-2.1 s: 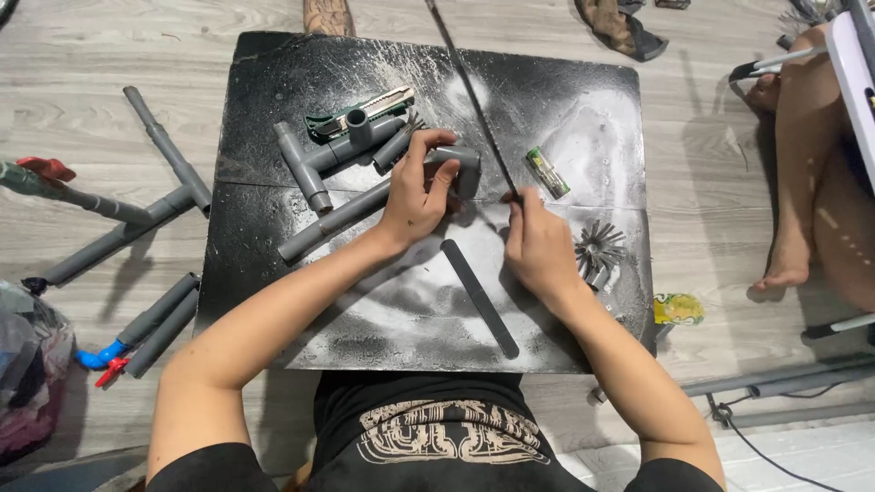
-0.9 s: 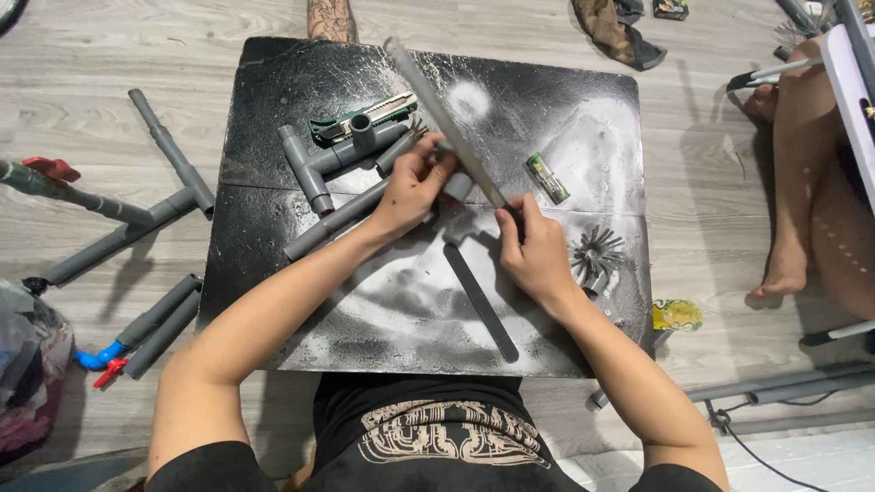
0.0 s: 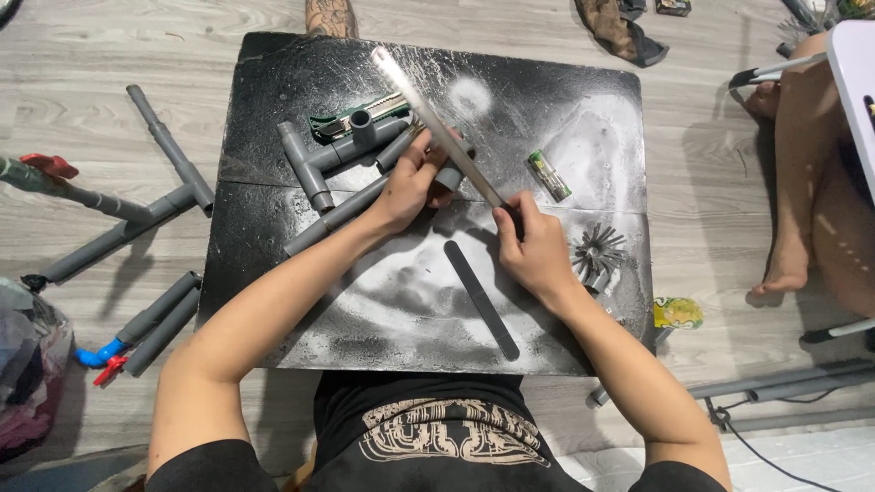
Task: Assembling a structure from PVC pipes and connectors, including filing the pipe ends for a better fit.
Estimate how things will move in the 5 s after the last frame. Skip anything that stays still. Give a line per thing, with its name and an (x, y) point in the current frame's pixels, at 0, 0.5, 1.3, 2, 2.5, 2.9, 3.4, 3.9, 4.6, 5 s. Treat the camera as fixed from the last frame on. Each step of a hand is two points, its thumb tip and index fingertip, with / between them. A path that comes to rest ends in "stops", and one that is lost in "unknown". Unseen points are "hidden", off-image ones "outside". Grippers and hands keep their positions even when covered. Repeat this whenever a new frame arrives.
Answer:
long flat metal file: (450, 142) (472, 119) (462, 126) (440, 152) (470, 125) (431, 139) (418, 153) (419, 144) stops
small gray PVC connector: (453, 167) (458, 161) (454, 170) (450, 162) (460, 177) (444, 168) (432, 170) (438, 174) (444, 185) (428, 167)
left hand: (444, 144)/(460, 128) (444, 135)/(465, 136) (442, 139)/(469, 152) (451, 161)/(460, 141) (450, 145)/(473, 166) (435, 139)/(456, 151) (429, 130)/(447, 167) (430, 133)/(451, 170) (448, 149)/(453, 172) (434, 147)/(449, 159)
right hand: (494, 211)/(503, 215) (509, 200)/(508, 208) (504, 203)/(505, 210) (495, 215)/(500, 220) (515, 203)/(512, 210) (491, 216)/(475, 193) (478, 230)/(463, 205) stops

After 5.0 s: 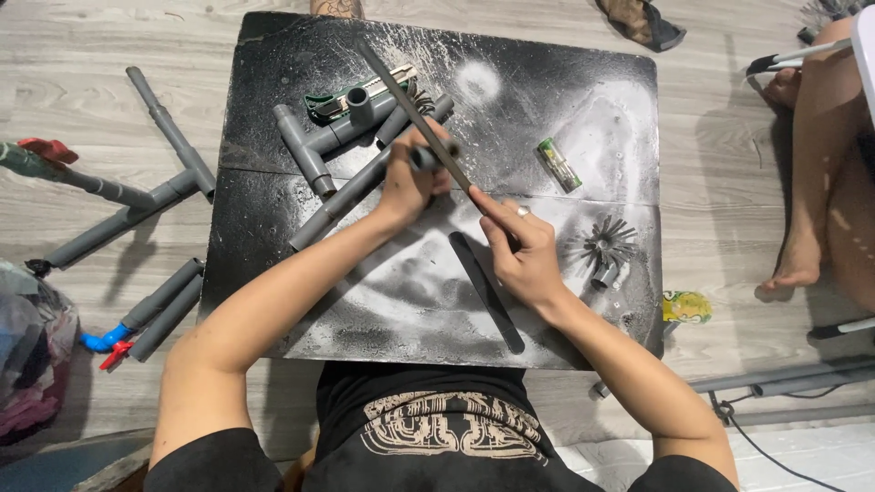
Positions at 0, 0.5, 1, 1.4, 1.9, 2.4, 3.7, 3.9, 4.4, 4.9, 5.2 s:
long flat metal file: (427, 131) (427, 127) (424, 131) (431, 132) (428, 120) (470, 102) (481, 117) (470, 129) (438, 156) stops
small gray PVC connector: (432, 156) (448, 172) (421, 141) (431, 149) (450, 178) (432, 156) (437, 137) (374, 102) (320, 94) (326, 117) (334, 121)
left hand: (439, 135)/(454, 148) (446, 150)/(457, 159) (419, 129)/(432, 146) (435, 141)/(444, 148) (454, 140)/(458, 162) (440, 118)/(453, 157) (417, 113)/(436, 100) (348, 97)/(365, 80) (309, 92)/(290, 58) (316, 95)/(316, 85) (336, 110)/(323, 87)
right hand: (484, 219)/(469, 191) (483, 218)/(469, 189) (480, 218)/(466, 190) (480, 218)/(467, 188) (484, 213)/(469, 185) (506, 202)/(499, 170) (521, 196)/(529, 158) (507, 202)/(515, 166) (493, 212)/(488, 182) (508, 195)/(492, 178) (506, 195)/(497, 177)

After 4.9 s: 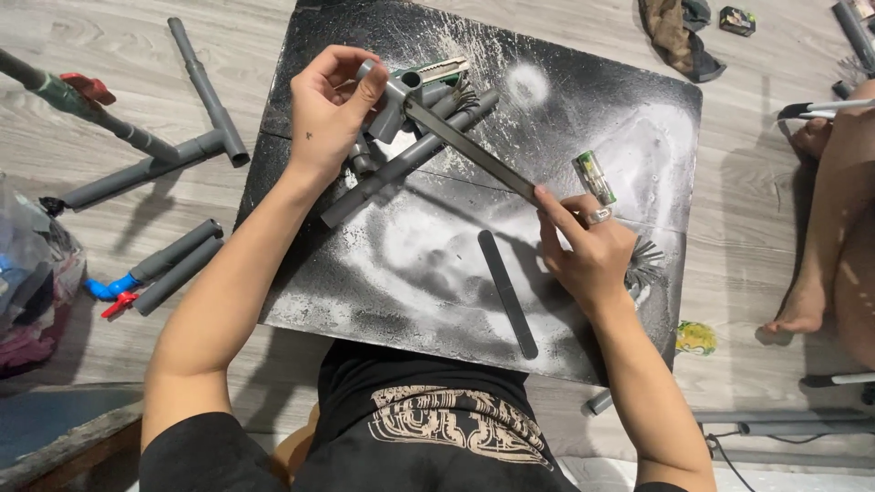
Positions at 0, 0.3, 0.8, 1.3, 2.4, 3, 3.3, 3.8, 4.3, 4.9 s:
long flat metal file: (481, 159) (483, 161) (486, 167) (483, 175) (489, 180) (488, 183) (493, 177) (493, 173) (489, 181) (485, 194)
small gray PVC connector: (387, 100) (395, 104) (397, 115) (396, 116) (407, 115) (409, 114) (410, 123) (413, 124) (410, 132) (419, 127)
left hand: (385, 76)/(381, 66) (401, 94)/(388, 69) (410, 107)/(400, 71) (404, 94)/(402, 76) (415, 97)/(413, 71) (419, 92)/(413, 72) (417, 94)/(414, 81) (421, 100)/(418, 82) (417, 101)/(424, 88) (416, 106)/(430, 95)
right hand: (549, 203)/(539, 184) (545, 203)/(542, 183) (558, 207)/(542, 186) (554, 221)/(534, 197) (529, 218)/(540, 211) (523, 221)/(536, 212) (540, 208)/(539, 200) (550, 202)/(542, 203) (544, 211)/(537, 210) (517, 240)/(520, 221)

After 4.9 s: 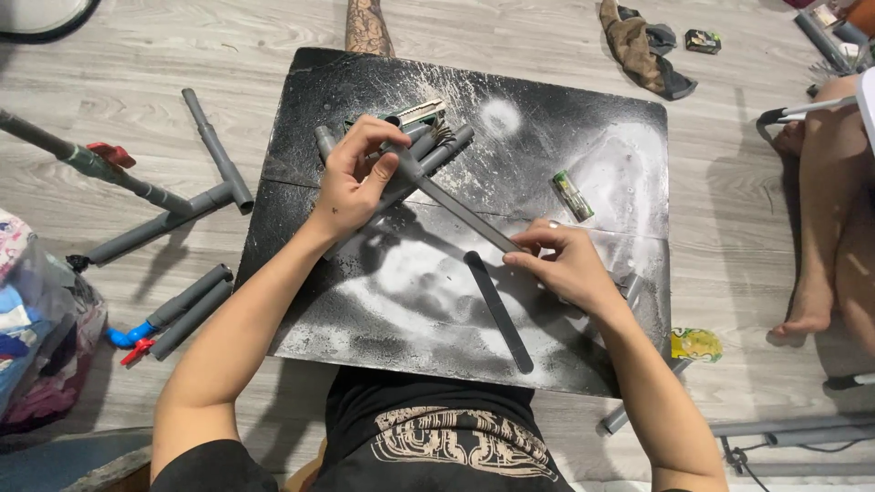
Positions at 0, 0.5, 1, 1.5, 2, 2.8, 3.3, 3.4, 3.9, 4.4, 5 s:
small gray PVC connector: (402, 167) (396, 169) (398, 167) (398, 170) (403, 178) (409, 176) (370, 150) (376, 136) (394, 144) (403, 152) (405, 152)
left hand: (397, 149)/(409, 138) (391, 144)/(399, 134) (390, 149)/(406, 128) (391, 155)/(405, 141) (401, 159)/(409, 144) (408, 155)/(411, 142) (359, 120)/(366, 110) (390, 136)/(379, 108) (411, 155)/(397, 101) (428, 175)/(409, 111) (433, 182)/(413, 112)
right hand: (506, 260)/(508, 242) (501, 247)/(509, 241) (503, 250)/(505, 244) (505, 254)/(503, 261) (500, 256)/(497, 253) (506, 257)/(506, 268) (507, 256)/(505, 264) (507, 252)/(503, 255) (508, 242)/(497, 222) stops

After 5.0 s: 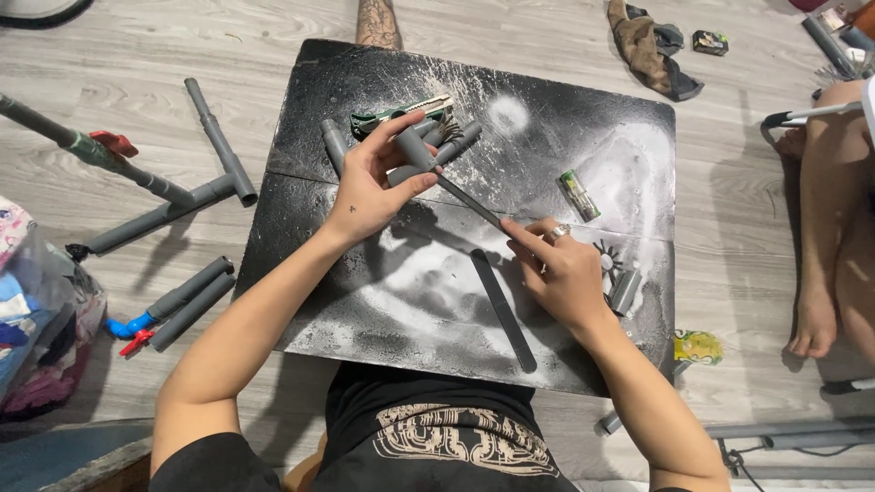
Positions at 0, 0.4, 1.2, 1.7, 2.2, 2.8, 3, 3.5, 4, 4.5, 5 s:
long flat metal file: (477, 206) (481, 206) (486, 211) (494, 211) (490, 210) (491, 217) (490, 215) (490, 216) (492, 221) (490, 219) (490, 227)
small gray PVC connector: (414, 149) (413, 149) (421, 152) (423, 154) (423, 154) (428, 159) (426, 159) (423, 160) (421, 164) (427, 163) (430, 165)
left hand: (441, 180)/(424, 110) (440, 173)/(420, 109) (447, 178)/(431, 110) (448, 176)/(432, 114) (447, 180)/(435, 120) (452, 185)/(444, 124) (453, 182)/(439, 122) (452, 177)/(433, 123) (444, 174)/(425, 132) (456, 181)/(440, 127) (449, 184)/(442, 131)
right hand: (515, 242)/(503, 226) (515, 235)/(506, 224) (516, 242)/(513, 226) (510, 242)/(517, 216) (520, 238)/(512, 226) (512, 248)/(519, 241) (513, 240)/(521, 239) (517, 238)/(520, 244) (530, 234)/(526, 241) (519, 232)/(515, 237) (515, 243)/(511, 253)

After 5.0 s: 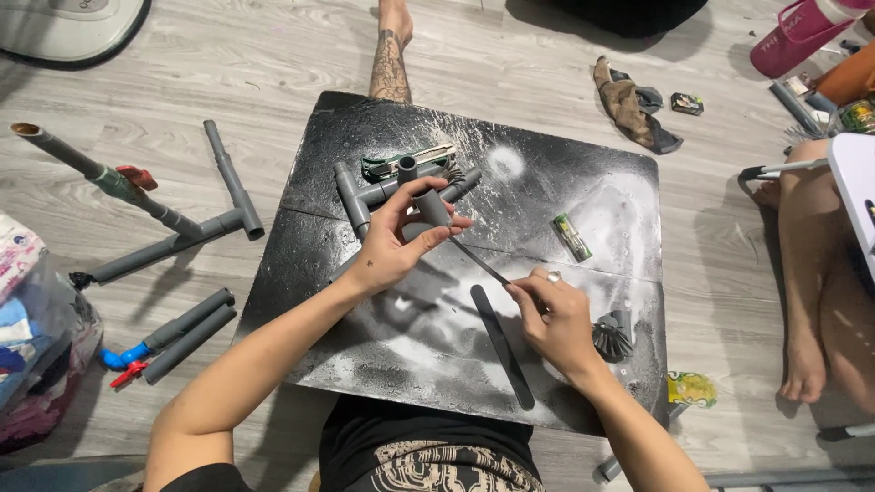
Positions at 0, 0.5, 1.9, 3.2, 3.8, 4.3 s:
left hand: (450, 227)/(444, 179) (446, 226)/(443, 180) (452, 222)/(439, 176) (450, 223)/(433, 168) (445, 225)/(432, 174) (454, 231)/(439, 202)
right hand: (510, 282)/(506, 291) (506, 290)/(504, 308) (512, 280)/(509, 281) stops

